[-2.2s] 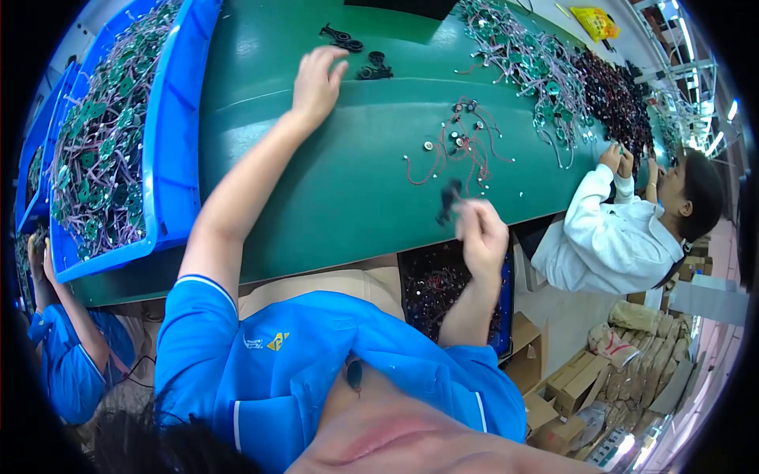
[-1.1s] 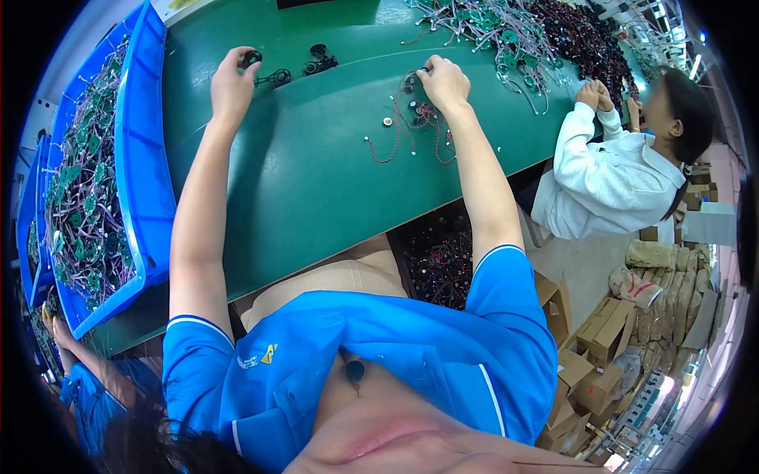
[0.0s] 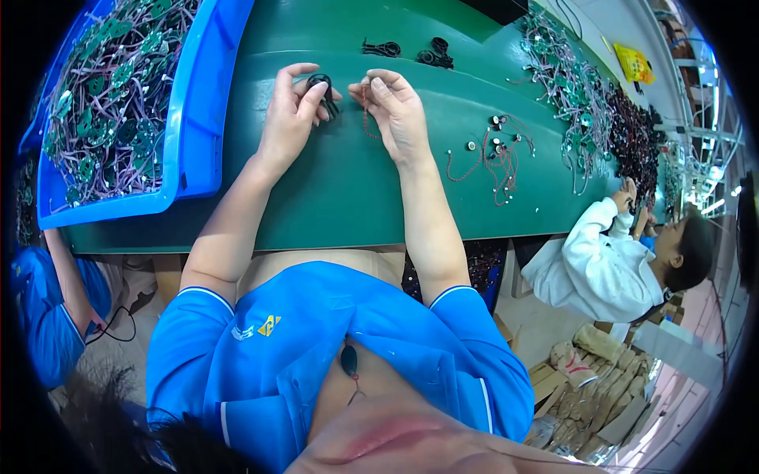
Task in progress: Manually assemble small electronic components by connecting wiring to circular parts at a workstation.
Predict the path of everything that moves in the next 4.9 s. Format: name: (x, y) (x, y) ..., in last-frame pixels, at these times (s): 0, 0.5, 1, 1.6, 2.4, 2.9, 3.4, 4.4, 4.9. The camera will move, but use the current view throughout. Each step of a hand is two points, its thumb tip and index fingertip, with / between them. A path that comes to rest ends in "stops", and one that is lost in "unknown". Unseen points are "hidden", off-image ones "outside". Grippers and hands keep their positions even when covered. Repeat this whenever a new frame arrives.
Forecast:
black round plastic housing: (319, 87) (333, 94) (339, 104) (339, 98) (338, 90) (337, 94) (328, 93) hidden hidden
black round plastic housing: (383, 49) (383, 49) (383, 49) (383, 49) (383, 49) (383, 49) (383, 49) (390, 46) (381, 32)
small disc with red-black wire: (366, 82) (357, 97) (362, 92) (351, 98) (344, 97) (342, 98) (335, 99) hidden hidden
left hand: (321, 88)/(324, 67) (333, 99)/(337, 80) (341, 110)/(354, 92) (334, 105)/(347, 89) (334, 104)/(340, 81) (339, 106)/(343, 86) (333, 101)/(335, 88) (384, 44)/(390, 36) (380, 38)/(389, 27)
right hand: (374, 82)/(371, 74) (357, 97)/(354, 79) (357, 100)/(362, 78) (347, 107)/(346, 105) (347, 106)/(347, 110) (350, 109)/(354, 115) (341, 111)/(345, 118) (525, 254)/(530, 250) (478, 148)/(483, 149)

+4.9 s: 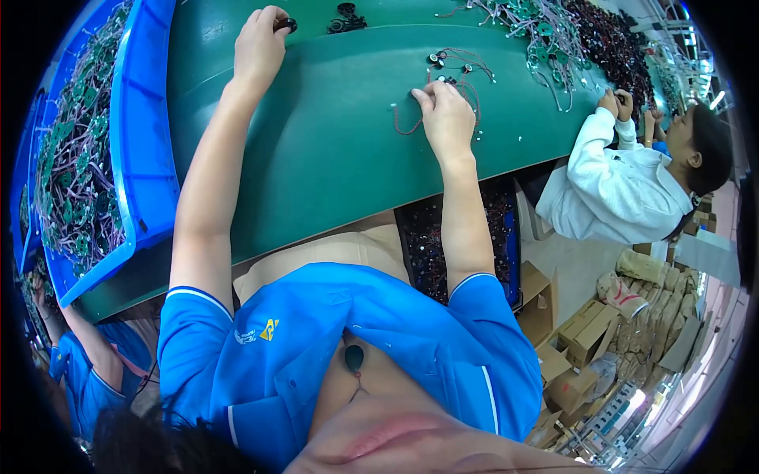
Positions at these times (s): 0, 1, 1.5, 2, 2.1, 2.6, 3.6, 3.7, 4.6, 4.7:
black round plastic housing: (286, 24) (249, 94) (258, 95) (254, 99) (255, 99) (255, 93) hidden hidden hidden hidden
black round plastic housing: (346, 25) (346, 25) (346, 25) (346, 25) (346, 25) (346, 25) (340, 23) (342, 23) (282, 109) (276, 111)
small disc with red-black wire: (421, 94) (267, 98) (272, 103) (270, 102) (271, 102) (269, 96) hidden hidden hidden hidden
small disc with red-black wire: hidden hidden hidden hidden hidden hidden hidden hidden (395, 38) (329, 57)
left hand: (287, 30)/(292, 17) (256, 101)/(256, 88) (268, 106)/(263, 90) (267, 106)/(262, 90) (267, 106)/(264, 90) (264, 97)/(265, 83) (334, 24)/(319, 13) (333, 22)/(320, 12) (281, 106)/(285, 90) (276, 107)/(280, 92)
right hand: (426, 94)/(432, 93) (273, 99)/(276, 104) (276, 106)/(278, 110) (276, 112)/(281, 114) (274, 112)/(280, 113) (271, 104)/(276, 105) (505, 198)/(506, 198) (504, 188)/(504, 188) (401, 50)/(409, 49) (346, 66)/(352, 64)

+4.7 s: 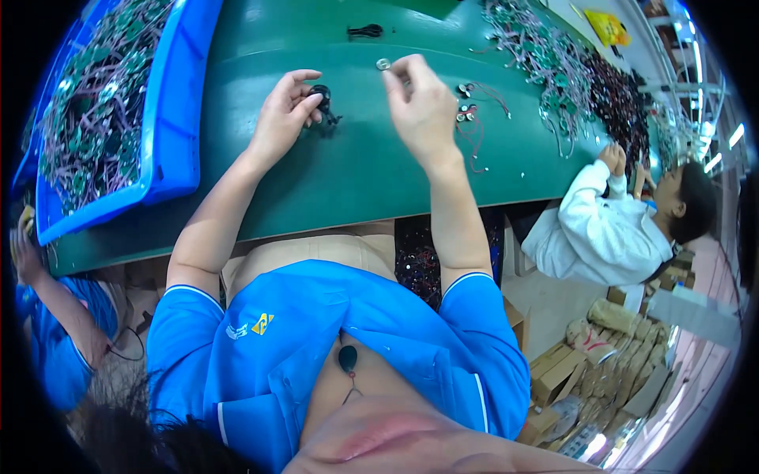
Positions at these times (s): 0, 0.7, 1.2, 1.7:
black round plastic housing: (320, 100) (287, 79) (290, 82) (291, 84)
small disc with red-black wire: (383, 64) (295, 82) stops
left hand: (317, 97)/(323, 84) (288, 85)/(297, 72) (285, 84)/(297, 75) (293, 88)/(299, 75)
right hand: (395, 76)/(401, 76) (299, 86)/(301, 83) (307, 96)/(309, 92) (306, 97)/(307, 94)

